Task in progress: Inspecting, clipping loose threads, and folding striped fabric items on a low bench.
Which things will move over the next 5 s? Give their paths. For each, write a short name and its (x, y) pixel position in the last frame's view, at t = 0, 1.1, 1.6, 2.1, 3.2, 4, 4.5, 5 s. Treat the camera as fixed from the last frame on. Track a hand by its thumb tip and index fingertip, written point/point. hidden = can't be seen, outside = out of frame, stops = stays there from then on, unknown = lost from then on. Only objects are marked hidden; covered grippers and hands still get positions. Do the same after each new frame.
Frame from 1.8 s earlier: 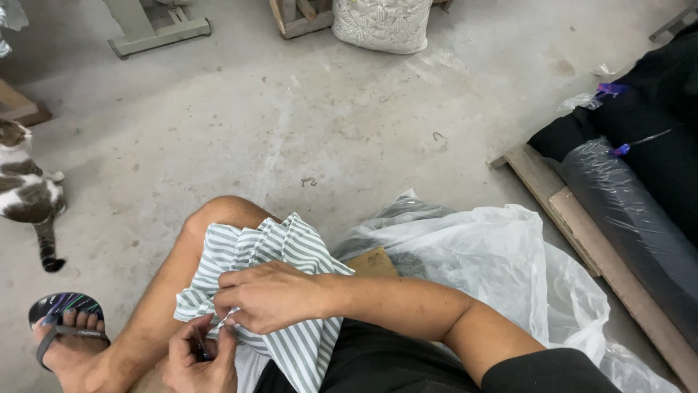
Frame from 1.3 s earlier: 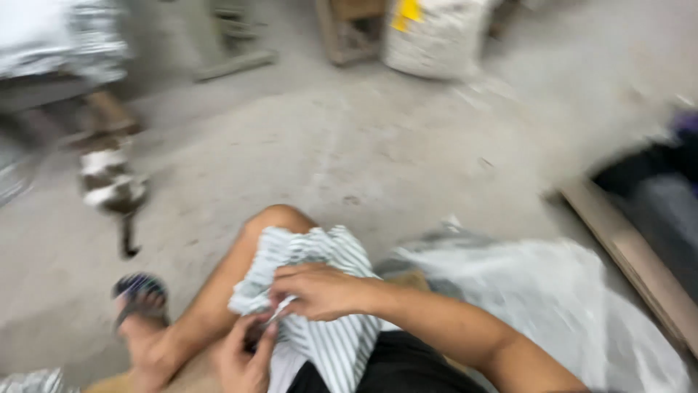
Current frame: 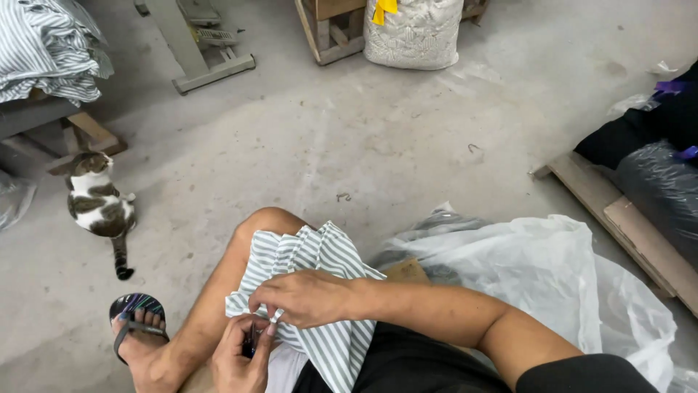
green-and-white striped garment: (311, 286) (307, 316) (311, 313) (309, 308) (301, 310) stops
small blue thread snips: (250, 340) (246, 335) (252, 321) (258, 315) (248, 336) (246, 340) stops
left hand: (273, 327)/(267, 329) (265, 320)/(262, 320) (260, 312)/(257, 309) (266, 311)/(256, 306) (252, 311)/(247, 309) (250, 314)/(249, 311) (242, 318)/(244, 315) (244, 316)/(247, 314)
right hand: (278, 315)/(255, 309) (269, 325)/(272, 320) (266, 308)/(264, 307) (273, 286)/(276, 296) stops

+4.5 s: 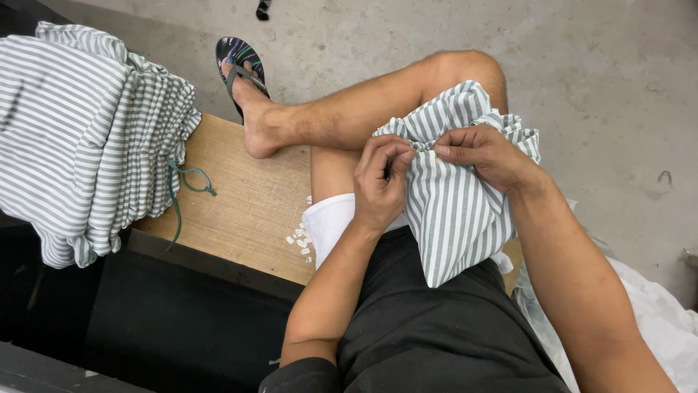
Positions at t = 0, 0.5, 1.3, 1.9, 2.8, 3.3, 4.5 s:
green-and-white striped garment: (458, 188) (458, 187) (454, 191) (454, 207) (456, 204) (460, 212) (436, 180)
small blue thread snips: (388, 171) (390, 172) (397, 157) (392, 162) (387, 159) (400, 182) hidden
left hand: (408, 150)/(412, 148) (410, 150)/(414, 150) (421, 160)/(422, 148) (425, 175)/(417, 172) (423, 180)/(412, 178) (426, 210)/(398, 198) (348, 169)/(346, 170)
right hand: (438, 151)/(435, 159) (438, 148)/(431, 156) (464, 163)/(431, 127) (452, 157)/(422, 138) (449, 166)/(401, 140) (444, 180)/(419, 168) (492, 115)/(511, 94)

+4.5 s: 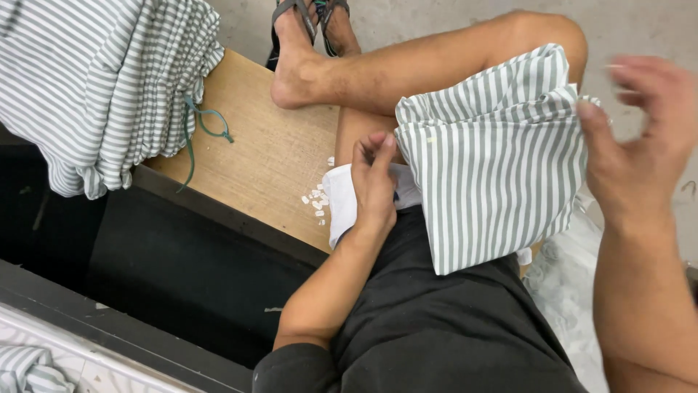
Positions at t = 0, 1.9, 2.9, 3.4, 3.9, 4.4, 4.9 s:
green-and-white striped garment: (489, 164) outside outside outside outside outside outside
left hand: (392, 138)/(387, 138) outside outside outside outside outside outside
right hand: (581, 99)/(612, 77) (381, 242)/(382, 240) (386, 242)/(385, 235) (380, 201)/(380, 193) (372, 192)/(375, 181) (333, 180)/(357, 170) (346, 181)/(354, 177)

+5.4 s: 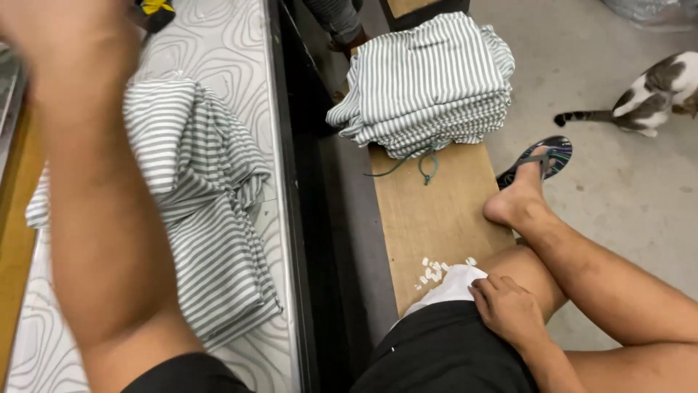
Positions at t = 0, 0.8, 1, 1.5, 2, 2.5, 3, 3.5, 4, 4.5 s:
green-and-white striped garment: (420, 74) (426, 69) (426, 62) (532, 141) outside outside (648, 376) (659, 391) (631, 383) (617, 363)
small blue thread snips: hidden hidden hidden hidden hidden (620, 298) (628, 279) (638, 286) (567, 285) (573, 272)
left hand: (134, 80)/(120, 66) (436, 126)/(421, 95) (418, 86)/(406, 94) (491, 115)/(505, 111) outside (635, 307)/(647, 294) (656, 289)/(655, 286) (657, 300)/(657, 294) (589, 297)/(590, 293) (581, 282)/(587, 278)
right hand: (473, 290)/(483, 294) (513, 267)/(511, 266) (530, 271)/(526, 270) (661, 162)/(540, 153) outside outside outside/(697, 331) (689, 329)/(688, 322) (621, 319)/(619, 322) (627, 316)/(626, 316)

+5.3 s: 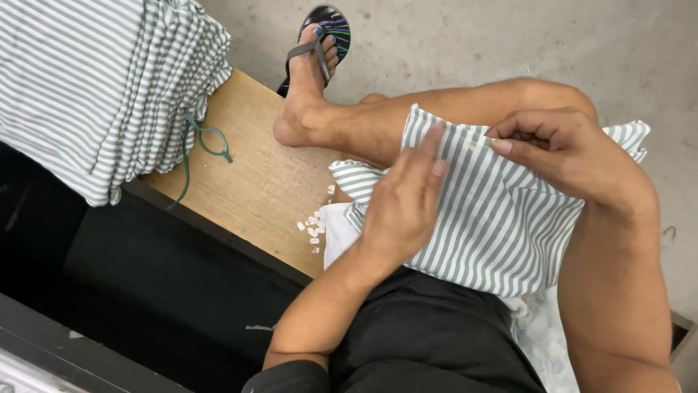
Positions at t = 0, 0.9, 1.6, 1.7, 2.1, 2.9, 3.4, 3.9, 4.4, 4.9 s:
small blue thread snips: hidden (466, 179) (466, 176) (465, 174) (463, 171) (451, 184) (463, 172) (464, 168) (465, 166) (464, 155)
left hand: (440, 169)/(439, 125) (485, 180)/(469, 139) (485, 175)/(469, 136) (483, 173)/(466, 135) (482, 171)/(464, 133) (477, 174)/(459, 139) (480, 175)/(464, 139) (478, 173)/(463, 139) (477, 173)/(463, 139) (468, 169)/(459, 133)
right hand: (493, 146)/(483, 148) (498, 146)/(485, 137) (493, 138)/(482, 135) (490, 136)/(481, 135) (483, 131)/(478, 143) (491, 135)/(479, 131) (484, 135)/(477, 135) stops

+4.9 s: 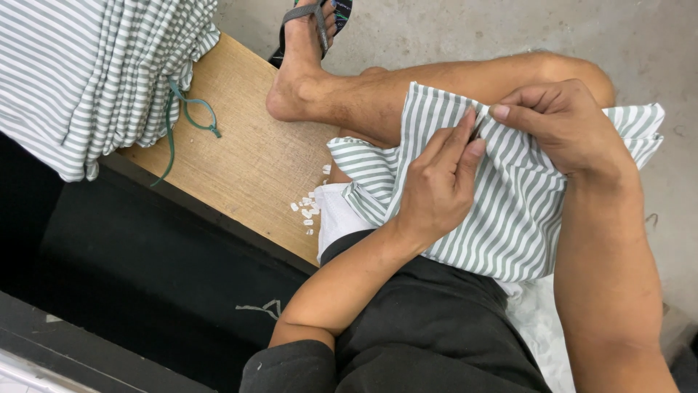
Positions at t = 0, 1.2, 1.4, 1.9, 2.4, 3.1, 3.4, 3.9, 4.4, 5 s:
small blue thread snips: (476, 133) (474, 148) (473, 148) (448, 148) (475, 141) (439, 152) (447, 143) (459, 138) (462, 134) (461, 128)
left hand: (479, 149)/(471, 110) (485, 156)/(473, 117) (487, 156)/(473, 115) (465, 138)/(458, 124) (448, 126)/(470, 121) (458, 143)/(442, 105) (463, 144)/(448, 107) (473, 143)/(454, 112) (472, 142)/(453, 110) (473, 138)/(452, 105)
right hand: (495, 111)/(486, 114) (493, 112)/(487, 113) (491, 115)/(487, 114) (492, 116)/(486, 114) (489, 119)/(480, 122) (466, 105)/(462, 114) (470, 104)/(461, 113) (474, 98)/(471, 112) (470, 94)/(483, 121) (468, 92)/(488, 122)

